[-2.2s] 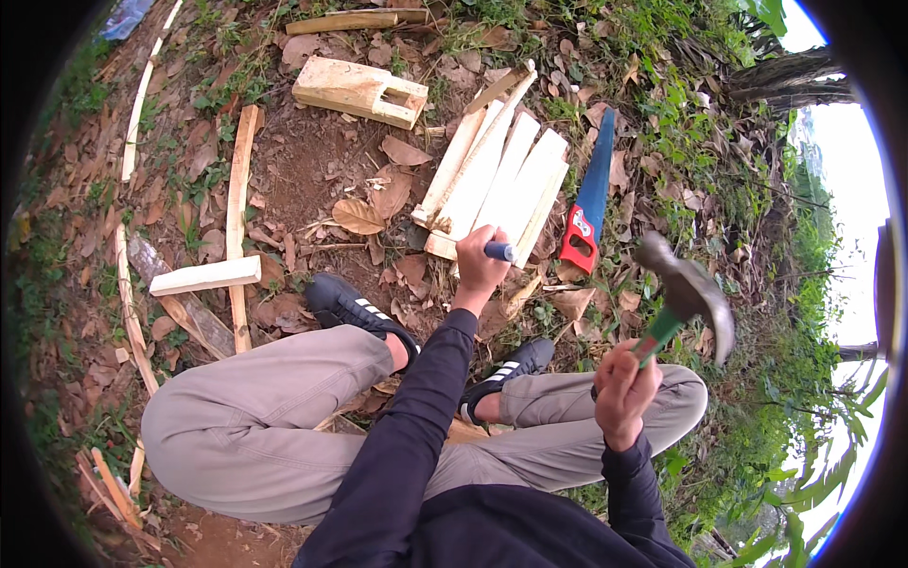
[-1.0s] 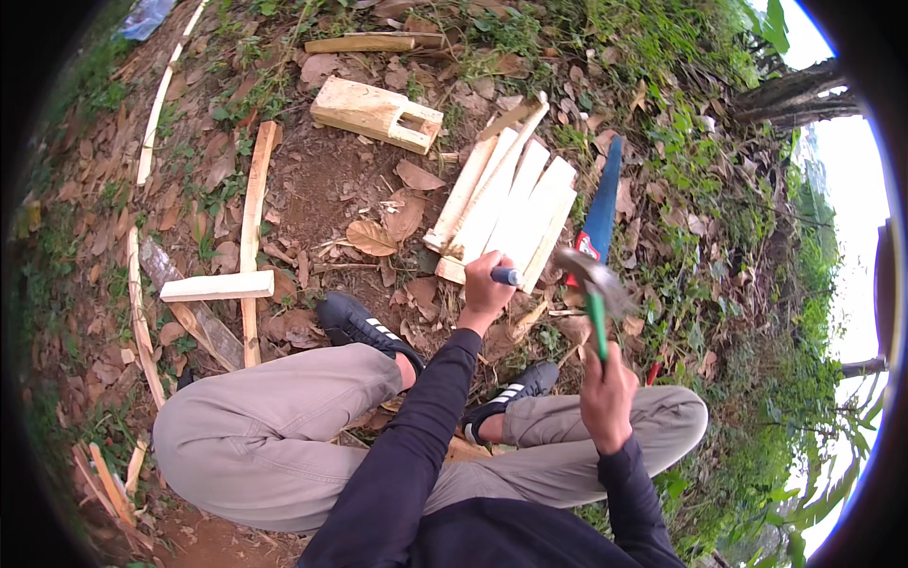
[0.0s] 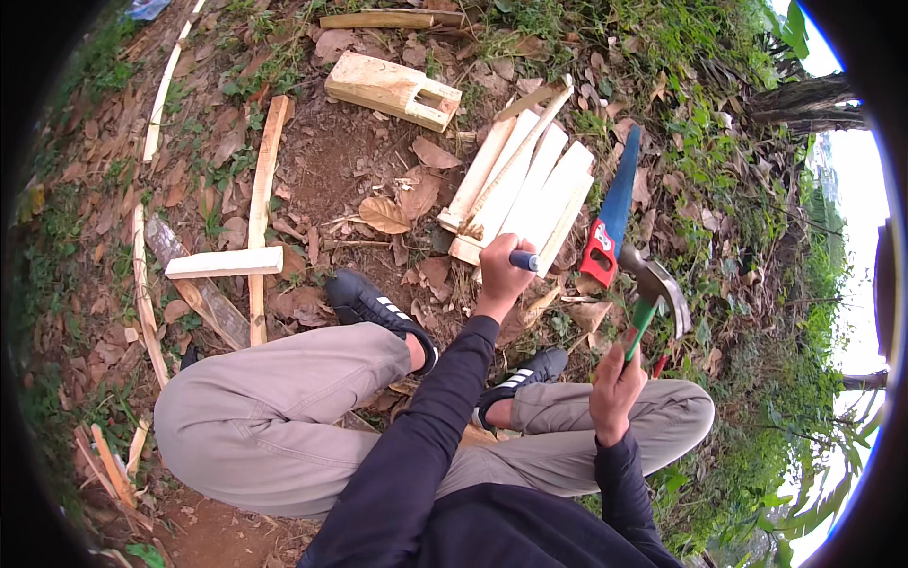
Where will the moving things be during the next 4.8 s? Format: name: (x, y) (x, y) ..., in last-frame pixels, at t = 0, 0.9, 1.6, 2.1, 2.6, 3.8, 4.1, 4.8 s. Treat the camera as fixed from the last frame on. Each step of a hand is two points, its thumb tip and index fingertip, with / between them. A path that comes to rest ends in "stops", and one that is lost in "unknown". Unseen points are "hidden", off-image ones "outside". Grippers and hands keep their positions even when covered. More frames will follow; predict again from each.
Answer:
claw hammer with green handle: (643, 317) (622, 307) (525, 210) (528, 209) (525, 209) (526, 209) (533, 208) (588, 317)
chisel with blue handle: (521, 260) (524, 278) (484, 288) (507, 228) (491, 295) (482, 277) (485, 246) (519, 248)
left hand: (532, 243)/(520, 257) (541, 263)/(533, 278) (509, 267)/(499, 288) (528, 224)/(511, 246) (491, 279)/(487, 307) (502, 250)/(494, 276) (506, 228)/(495, 250) (535, 238)/(518, 250)
right hand: (611, 349)/(612, 340) (602, 337)/(598, 344) (494, 232)/(512, 242) (495, 230)/(510, 244) (493, 230)/(511, 239) (493, 232)/(512, 241) (505, 229)/(513, 244) (590, 348)/(596, 349)

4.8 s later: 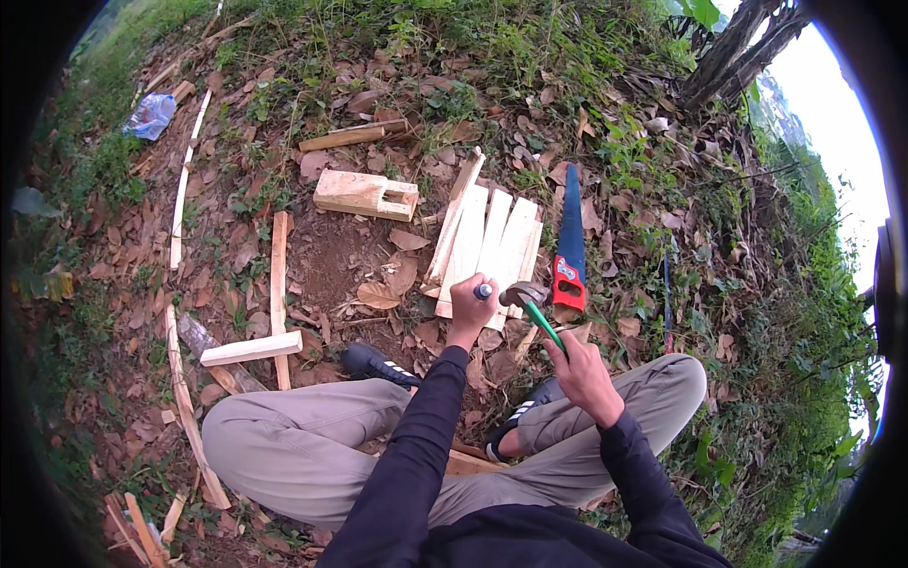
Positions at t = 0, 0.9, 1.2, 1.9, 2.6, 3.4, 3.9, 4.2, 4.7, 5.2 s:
claw hammer with green handle: (542, 321) (574, 288) (537, 293) (659, 323) (533, 306) (525, 314) (511, 317) (702, 339) (550, 246) (483, 257)
chisel with blue handle: (482, 291) (477, 293) (482, 292) (482, 290) (481, 292) (483, 292) (480, 292) (476, 294) (466, 297) (464, 295)
left hand: (493, 279)/(482, 293) (490, 281)/(481, 294) (491, 281)/(483, 292) (492, 278)/(483, 292) (486, 283)/(480, 292) (493, 283)/(487, 290) (490, 285)/(482, 294) (485, 285)/(478, 296) (478, 285)/(471, 293) (457, 256)/(462, 291)
right hand: (550, 345)/(560, 346) (558, 319)/(565, 324) (547, 322)/(557, 325) (585, 320)/(586, 334) (536, 336)/(544, 341) (536, 335)/(547, 339) (525, 334)/(538, 339) (611, 321)/(601, 329) (536, 261)/(541, 267) (459, 283)/(487, 278)

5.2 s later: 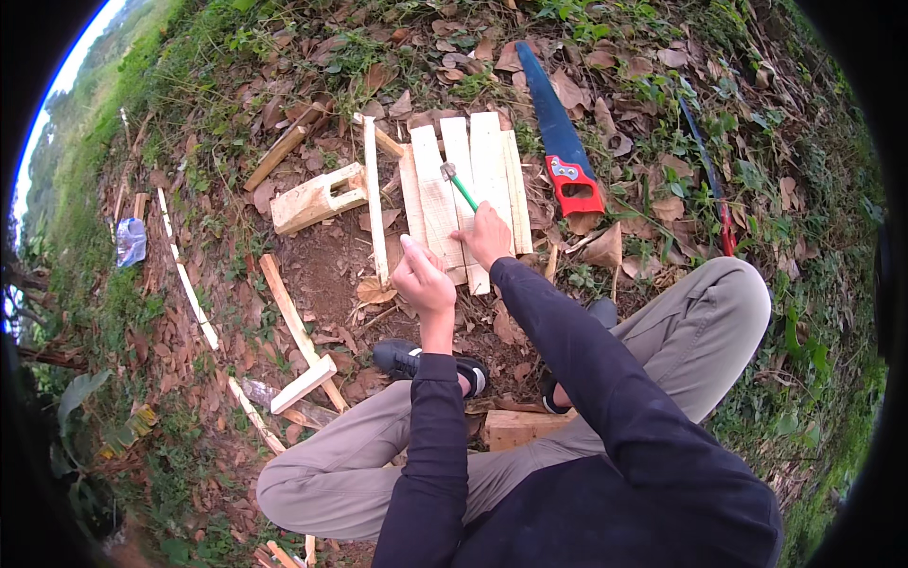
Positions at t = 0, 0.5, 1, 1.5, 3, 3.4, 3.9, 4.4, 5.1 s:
claw hammer with green handle: (465, 195) (461, 192) (463, 193) (467, 190) (465, 198) (463, 198) (469, 194) (529, 271) (498, 282)
chisel with blue handle: (438, 269) (433, 270) (428, 270) (472, 343) (443, 284) (446, 285) (425, 279) (448, 257) (457, 253)
left hand: (401, 238)/(429, 270) (401, 234)/(425, 267) (425, 236)/(439, 268) (475, 307)/(478, 325) (432, 295)/(447, 312) (440, 296)/(452, 313) (426, 248)/(434, 272) (448, 234)/(452, 254) (456, 231)/(458, 251)
right hand: (453, 234)/(480, 215) (452, 231)/(478, 215) (454, 233)/(479, 214) (456, 233)/(483, 218) (457, 236)/(480, 221) (457, 237)/(480, 222) (467, 214)/(487, 217) (534, 298)/(555, 299) (509, 299)/(519, 292)

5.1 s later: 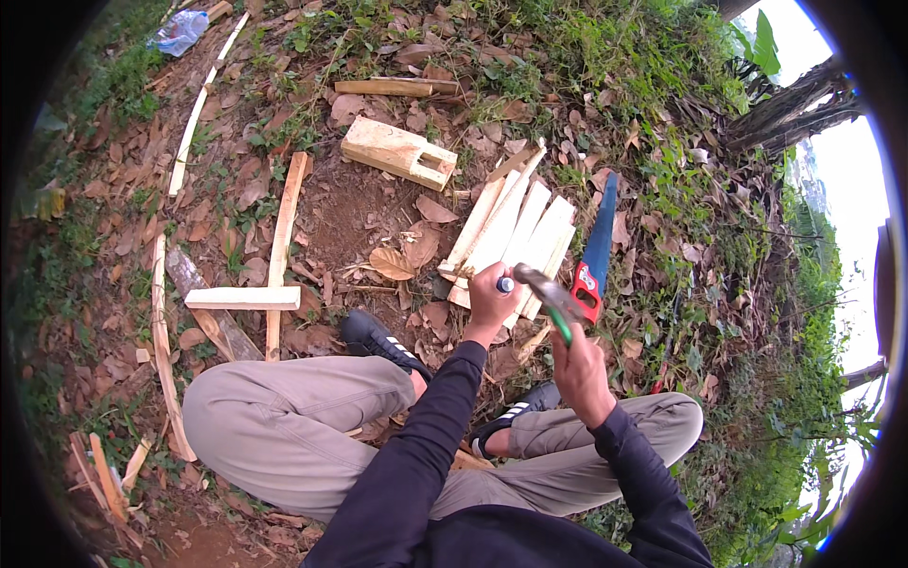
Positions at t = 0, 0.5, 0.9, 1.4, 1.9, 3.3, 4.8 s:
claw hammer with green handle: (560, 324) (614, 323) (660, 336) (548, 315) (624, 337) (523, 243) (513, 244)
chisel with blue handle: (504, 284) (503, 285) (502, 278) (502, 285) (501, 280) (496, 313) (456, 311)
left hand: (515, 268)/(505, 283) (514, 269)/(505, 282) (511, 266)/(501, 281) (514, 268)/(503, 282) (514, 271)/(503, 285) (506, 293)/(499, 309) (452, 284)/(462, 311)
right hand: (564, 339)/(570, 339) (591, 335)/(592, 346) (605, 338)/(600, 350) (555, 334)/(564, 343) (581, 341)/(583, 357) (482, 266)/(507, 273) (477, 264)/(503, 268)

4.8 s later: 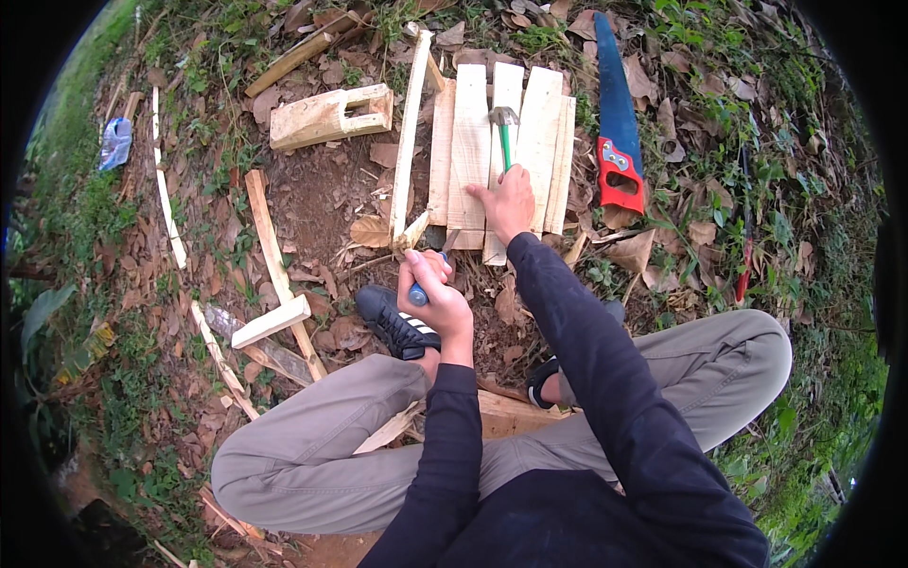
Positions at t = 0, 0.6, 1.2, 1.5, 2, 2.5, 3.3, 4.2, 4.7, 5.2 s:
claw hammer with green handle: (506, 148) (504, 149) (578, 282) (566, 328) (519, 293) (553, 308) (557, 305) (540, 293) (542, 287) (558, 297)
chisel with blue handle: (426, 281) (447, 287) (457, 240) (463, 236) (474, 236) (476, 231) (478, 227) (481, 230) stops
left hand: (408, 253)/(437, 277) (442, 248)/(460, 272) (459, 210)/(464, 234) (465, 209)/(468, 229) (474, 205)/(474, 227) (474, 202)/(475, 226) (478, 203)/(478, 224) (484, 202)/(481, 226) (486, 202)/(484, 220) (485, 206)/(485, 220)
right hand: (472, 189)/(506, 180) (470, 191)/(505, 180) (564, 311)/(571, 312) (541, 348)/(562, 342) (532, 322)/(550, 319) (549, 342)/(559, 348) (552, 370)/(572, 388) (565, 345)/(579, 367) (552, 343)/(576, 363) (559, 356)/(573, 370)

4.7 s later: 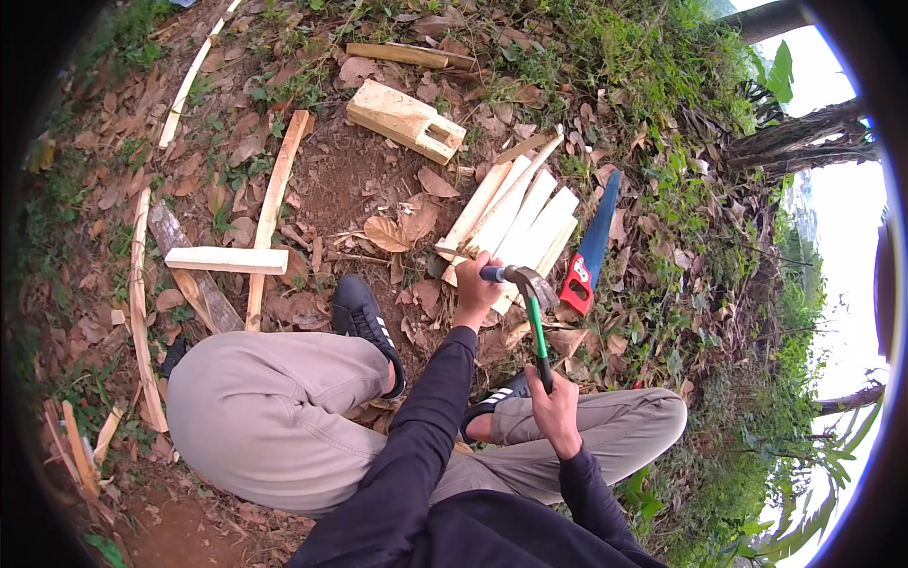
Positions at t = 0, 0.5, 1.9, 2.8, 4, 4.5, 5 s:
claw hammer with green handle: (538, 329) (549, 340) (563, 339) (626, 394) (631, 349) (658, 358) (717, 441)
right hand: (535, 371)/(542, 392) (538, 381)/(541, 395) (531, 377)/(537, 400) (555, 385)/(559, 413) (572, 377)/(575, 402) (577, 372)/(580, 402) (607, 383)/(605, 418)

